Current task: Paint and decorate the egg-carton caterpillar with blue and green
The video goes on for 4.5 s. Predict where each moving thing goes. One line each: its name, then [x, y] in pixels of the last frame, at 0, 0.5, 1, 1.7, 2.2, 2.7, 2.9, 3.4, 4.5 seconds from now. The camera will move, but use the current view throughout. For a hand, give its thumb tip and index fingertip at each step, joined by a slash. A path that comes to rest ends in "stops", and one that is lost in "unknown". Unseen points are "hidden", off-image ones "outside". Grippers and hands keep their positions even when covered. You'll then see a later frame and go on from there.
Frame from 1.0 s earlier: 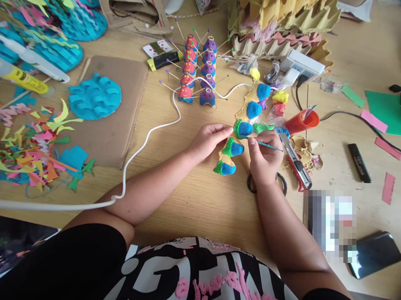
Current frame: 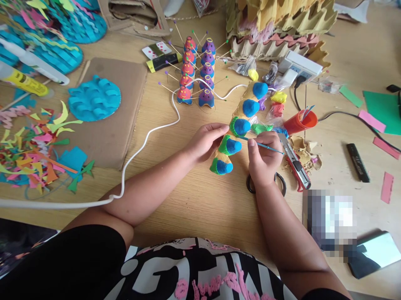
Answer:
thin blue sculpting tool: [264, 146] [262, 147] [264, 145] [261, 144] [252, 145] [244, 142] [240, 140] [250, 135] hidden
left hand: [235, 122]/[231, 132] [230, 124]/[233, 131] [229, 126]/[233, 133] [235, 122]/[234, 131] [229, 119]/[233, 131] [224, 119]/[231, 127] [225, 121]/[229, 129] [225, 122]/[233, 126] [233, 126]/[234, 125]
right hand: [249, 140]/[251, 145] [246, 139]/[248, 144] [249, 137]/[249, 144] [247, 139]/[248, 143] [244, 141]/[241, 142] [240, 143]/[238, 139] [238, 144]/[237, 142] [253, 135]/[239, 145] [246, 135]/[239, 134]

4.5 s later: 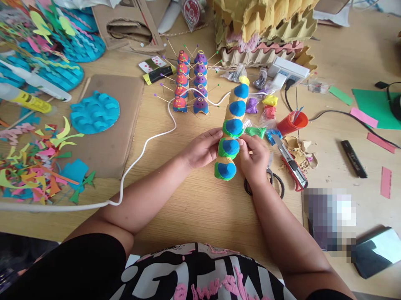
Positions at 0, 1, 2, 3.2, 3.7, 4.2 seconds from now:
left hand: [226, 131]/[227, 130] [223, 125]/[228, 128] [219, 126]/[230, 132] [219, 124]/[233, 135] stops
right hand: [239, 139]/[233, 138] [234, 142]/[229, 140] [236, 141]/[234, 149] stops

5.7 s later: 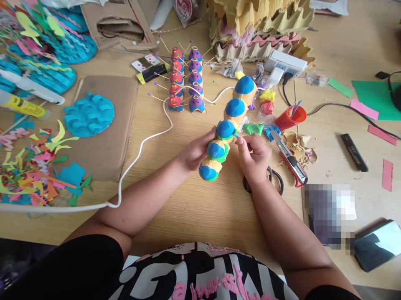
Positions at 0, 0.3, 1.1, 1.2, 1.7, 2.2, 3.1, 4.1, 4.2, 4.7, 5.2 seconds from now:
blue and green egg-carton caterpillar: [226, 131] [226, 131] [226, 131] [227, 131] [227, 134] [227, 133] [228, 135] [229, 139] [230, 139] [231, 137] [236, 141]
left hand: [218, 121]/[228, 137] [219, 122]/[226, 140] [220, 123]/[230, 139] [219, 123]/[231, 138] [221, 126]/[228, 140] [221, 123]/[227, 140] [222, 124]/[224, 141] [227, 132]/[228, 142] [226, 130]/[227, 142] [228, 128]/[227, 139] [227, 138]/[228, 146]
right hand: [239, 137]/[236, 148] [239, 135]/[236, 147] [240, 136]/[235, 148] [239, 135]/[235, 148] [239, 134]/[235, 147] [241, 135]/[236, 148] [240, 135]/[233, 148] [243, 135]/[241, 152] [242, 134]/[242, 152] [250, 127]/[247, 144] [245, 132]/[249, 148]

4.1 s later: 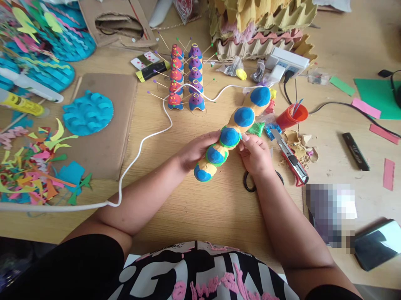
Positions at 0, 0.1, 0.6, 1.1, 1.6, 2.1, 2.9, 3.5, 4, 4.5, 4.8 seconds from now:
left hand: [228, 130]/[228, 141] [226, 128]/[227, 140] [228, 127]/[228, 138] [228, 136]/[229, 145] [231, 131]/[224, 143] [230, 132]/[221, 145] [226, 134]/[223, 142] [222, 125]/[227, 136] [217, 120]/[227, 133] stops
right hand: [243, 133]/[242, 151] [243, 133]/[243, 150] [251, 126]/[247, 142] [246, 130]/[250, 146] [243, 135]/[244, 148] [241, 136]/[242, 149] [235, 137]/[239, 150] [241, 135]/[244, 149] [237, 137]/[243, 150] [237, 138]/[240, 148] [237, 138]/[235, 145]

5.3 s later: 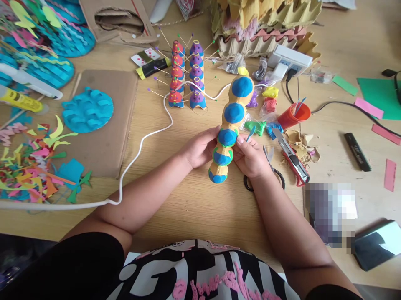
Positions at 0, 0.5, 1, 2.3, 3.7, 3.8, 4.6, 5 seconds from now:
blue and green egg-carton caterpillar: [228, 135] [231, 138] [232, 140] [233, 138] [234, 132] [235, 133] [237, 137] [237, 139]
thin blue sculpting tool: [250, 135] [252, 137] [253, 135] hidden [255, 138] [257, 137] [252, 147] hidden
left hand: [221, 119]/[228, 131] [221, 119]/[227, 136] [229, 128]/[227, 139] [230, 127]/[226, 136] [226, 128]/[223, 141] [228, 130]/[224, 140] [230, 134]/[224, 143] [230, 134]/[225, 144]
right hand: [239, 137]/[240, 146] [242, 134]/[247, 150] [242, 134]/[247, 149] [245, 124]/[245, 144] [244, 135]/[243, 146] [244, 136]/[244, 146] [254, 131]/[248, 148] [249, 128]/[244, 147]

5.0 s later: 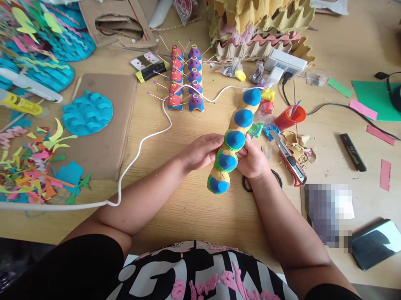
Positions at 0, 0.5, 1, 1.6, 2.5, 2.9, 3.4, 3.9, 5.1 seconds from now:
blue and green egg-carton caterpillar: [235, 140] [223, 131] [222, 132] [223, 132] [221, 131] [221, 133] stops
left hand: [227, 135]/[223, 146] [215, 125]/[222, 135] [213, 127]/[214, 135] [220, 122]/[216, 135] [221, 122]/[216, 134] [221, 124]/[212, 138] [220, 126]/[213, 140] [223, 127]/[210, 142] [220, 128]/[215, 141]
right hand: [246, 130]/[242, 149] [238, 134]/[238, 144] [225, 141]/[230, 152] [224, 141]/[231, 151] [225, 140]/[231, 151] [223, 142]/[228, 152] [223, 141]/[229, 152] [220, 143]/[226, 152] [225, 141]/[230, 154]

